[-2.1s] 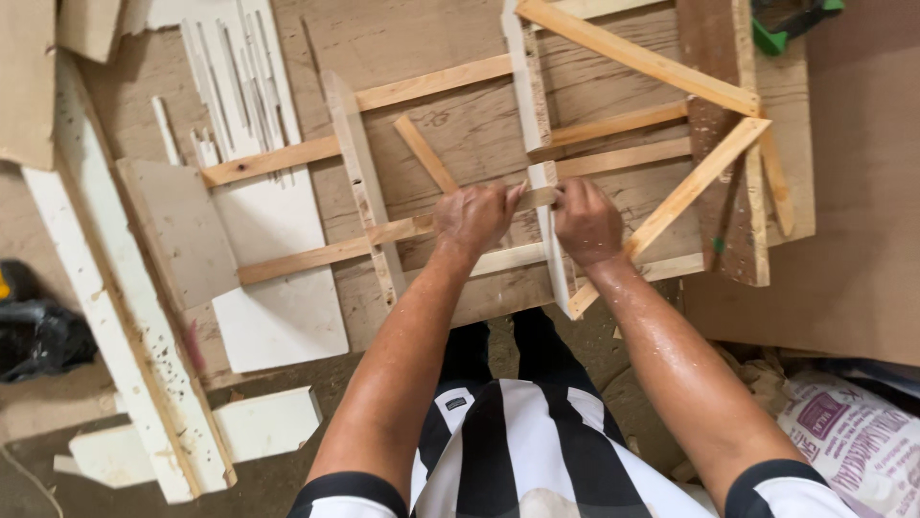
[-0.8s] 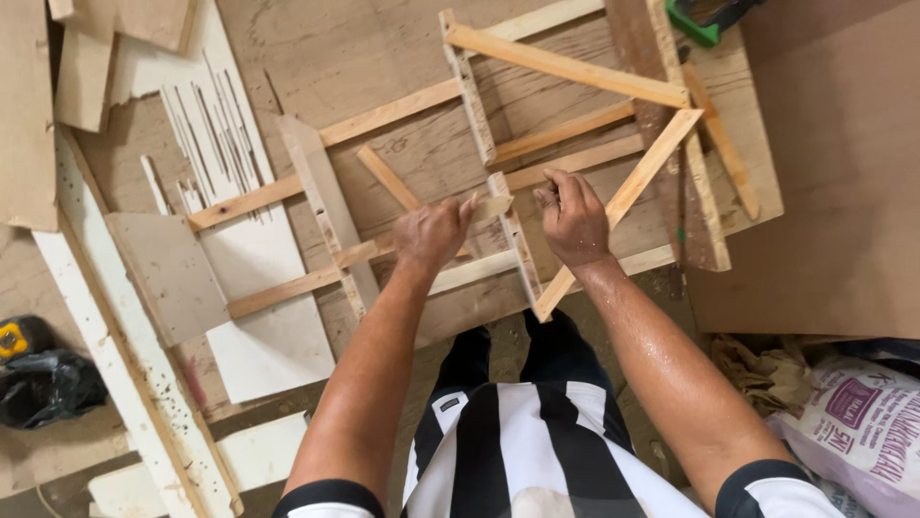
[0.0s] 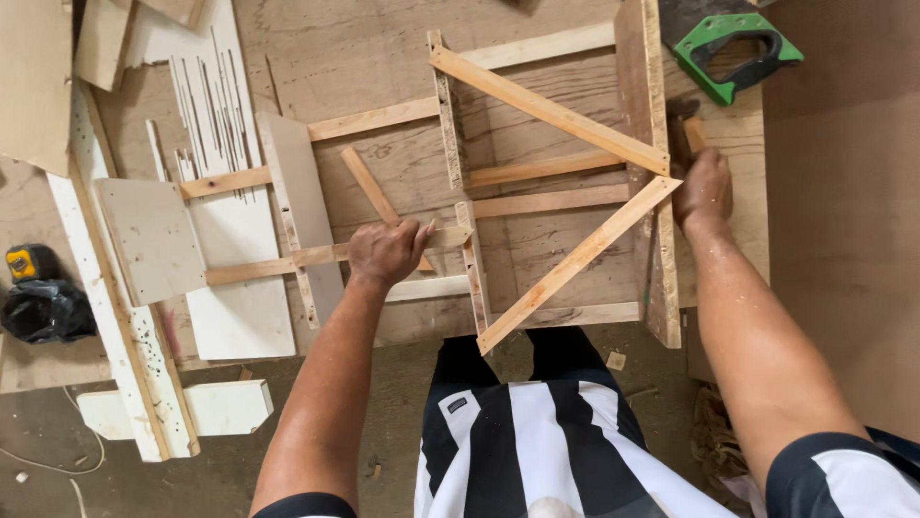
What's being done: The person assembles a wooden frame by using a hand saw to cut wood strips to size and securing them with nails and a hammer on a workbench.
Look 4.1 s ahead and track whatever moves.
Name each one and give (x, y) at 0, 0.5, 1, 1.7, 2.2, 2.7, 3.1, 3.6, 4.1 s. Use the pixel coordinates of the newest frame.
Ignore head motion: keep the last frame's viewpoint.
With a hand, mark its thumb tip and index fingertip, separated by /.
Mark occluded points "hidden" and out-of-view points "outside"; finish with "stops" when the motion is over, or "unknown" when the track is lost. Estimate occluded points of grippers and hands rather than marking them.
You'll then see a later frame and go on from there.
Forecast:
hammer with wooden handle: (690, 132) (614, 208) (480, 257) (490, 259) (489, 260) (485, 261) (479, 263) (486, 253) (469, 251)
right hand: (699, 158)/(692, 160) (602, 251)/(613, 233) (488, 287)/(502, 264) (495, 288)/(511, 266) (491, 289)/(507, 266) (489, 290)/(505, 267) (485, 292)/(502, 266) (491, 288)/(506, 262) (482, 283)/(498, 257)

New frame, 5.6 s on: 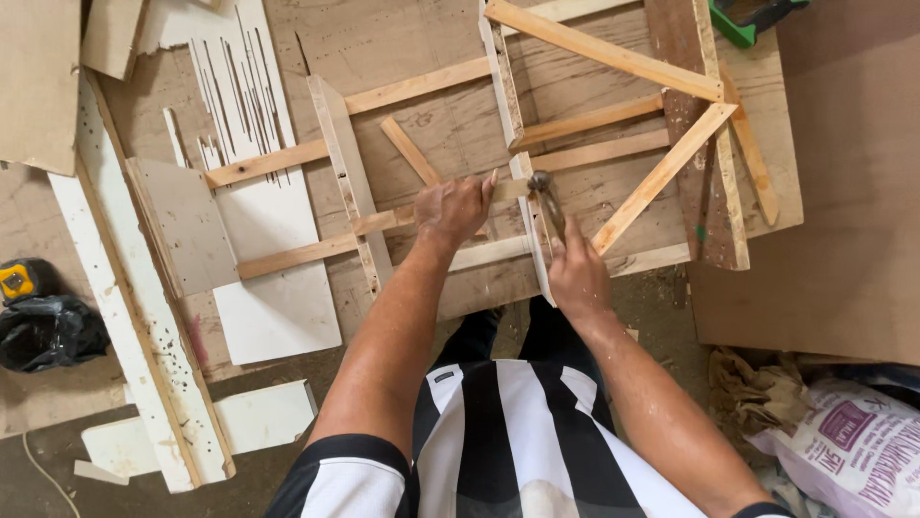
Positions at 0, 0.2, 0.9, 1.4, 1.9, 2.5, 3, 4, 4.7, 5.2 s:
hammer with wooden handle: (551, 207) (545, 211) (592, 195) (795, 143) (795, 140) (538, 258) (462, 251) (474, 275) stops
left hand: (491, 179)/(476, 201) (490, 177)/(473, 203) (489, 176)/(468, 192) (506, 175)/(483, 184) (497, 192)/(464, 171) (434, 241)/(406, 209) (382, 232)/(377, 218) (373, 245)/(381, 243) (402, 249)/(389, 237) (404, 250)/(397, 240)
right hand: (558, 241)/(573, 210) (555, 244)/(567, 212) (591, 227)/(598, 216) (788, 176)/(802, 172) (786, 174)/(797, 168) (573, 285)/(577, 264) (477, 279)/(482, 263) (646, 258)/(651, 252) (655, 247)/(662, 244) (713, 245)/(725, 240)

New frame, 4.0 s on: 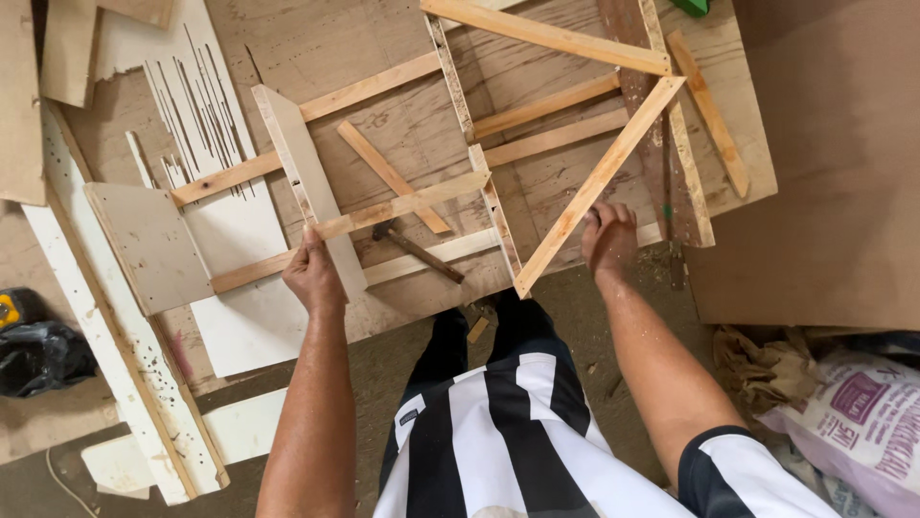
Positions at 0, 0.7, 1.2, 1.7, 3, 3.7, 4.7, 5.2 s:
left hand: (310, 233)/(321, 230) (341, 234)/(328, 224) (343, 234)/(338, 225) (322, 234)/(323, 223) (329, 227)/(331, 214) (333, 232)/(331, 216) (343, 233)/(335, 227) (339, 230)/(336, 227)
right hand: (592, 215)/(596, 209) (600, 203)/(607, 200) (649, 195)/(659, 189) (357, 227)/(350, 222) (321, 216)/(330, 221) (319, 224)/(320, 226) (397, 221)/(408, 225) (423, 271)/(435, 266)

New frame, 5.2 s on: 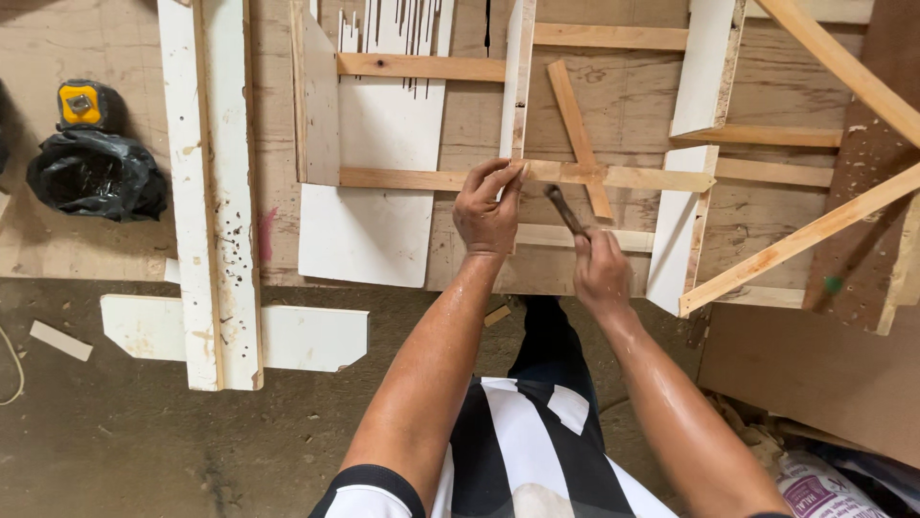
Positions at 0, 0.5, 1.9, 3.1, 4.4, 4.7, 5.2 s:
hammer with wooden handle: (566, 213) (559, 196) (567, 176) (566, 170) (565, 160) (563, 156) (564, 150)
left hand: (523, 172)/(519, 167) (524, 173)/(521, 165) (537, 186)/(512, 155) (539, 188)/(512, 156) (516, 169)/(521, 177) stops
right hand: (577, 238)/(584, 235) (562, 225)/(571, 200) (571, 212)/(579, 181) (572, 205)/(575, 181) (583, 183)/(575, 171) (587, 179)/(577, 174) (589, 165)/(582, 179)

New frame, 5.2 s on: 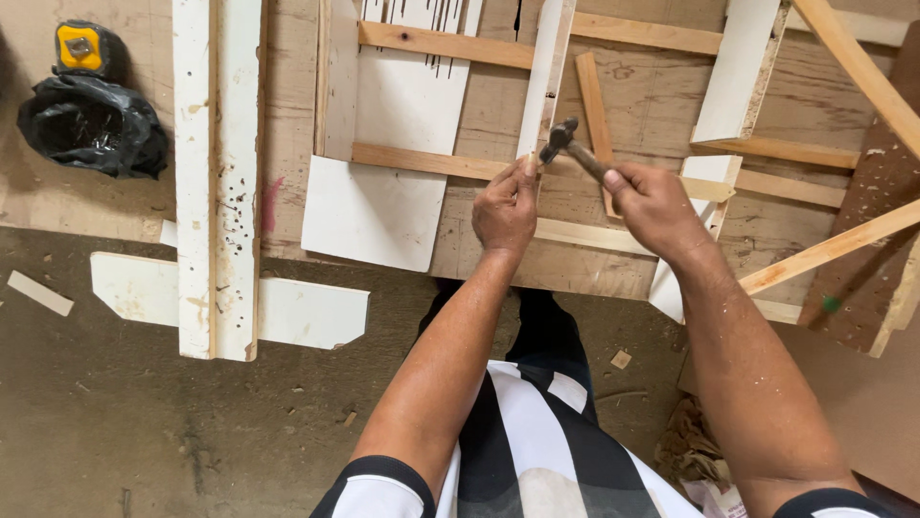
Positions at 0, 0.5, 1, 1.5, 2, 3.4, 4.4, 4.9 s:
hammer with wooden handle: (582, 157) (590, 166) (566, 187) (580, 183) (565, 186) (566, 191) (741, 258) (742, 224)
left hand: (533, 165)/(533, 167) (532, 164)/(534, 172) (532, 163)/(534, 164) (532, 164)/(536, 170) (527, 160)/(535, 170) (521, 160)/(528, 156) (664, 201)/(652, 171) (654, 208)/(648, 165)
right hand: (612, 175)/(601, 188) (603, 201)/(608, 172) (581, 220)/(590, 192) (587, 220)/(597, 189) (581, 218)/(590, 187) (576, 222)/(592, 188) (740, 274)/(751, 263) (708, 256)/(716, 248)

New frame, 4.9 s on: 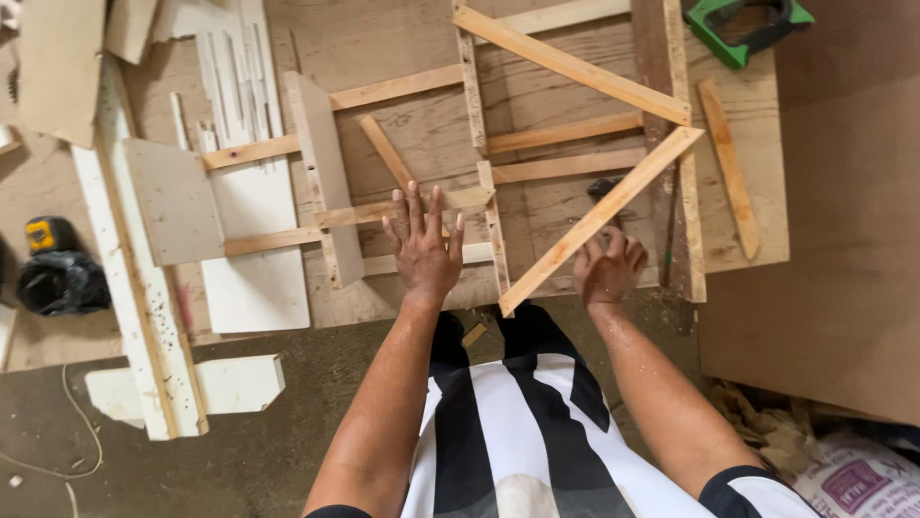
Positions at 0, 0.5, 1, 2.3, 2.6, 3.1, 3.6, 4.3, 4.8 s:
hammer with wooden handle: (607, 210) (620, 225) (620, 225) (620, 225) (620, 225) (620, 225) (620, 225) (620, 225) (619, 238)
left hand: (459, 220)/(435, 187) (356, 227)/(347, 217) (323, 213)/(321, 202) (322, 208)/(322, 196) (323, 207)/(323, 195) (325, 207)/(324, 194) (324, 209)/(321, 196) (337, 211)/(336, 210) (330, 223)/(325, 221)
right hand: (582, 249)/(588, 240) (590, 225)/(587, 224) (322, 200)/(324, 196) (322, 190)/(327, 191) (324, 191)/(325, 191) (323, 191)/(324, 191) (324, 199)/(322, 193) (493, 229)/(500, 219) (617, 254)/(633, 258)

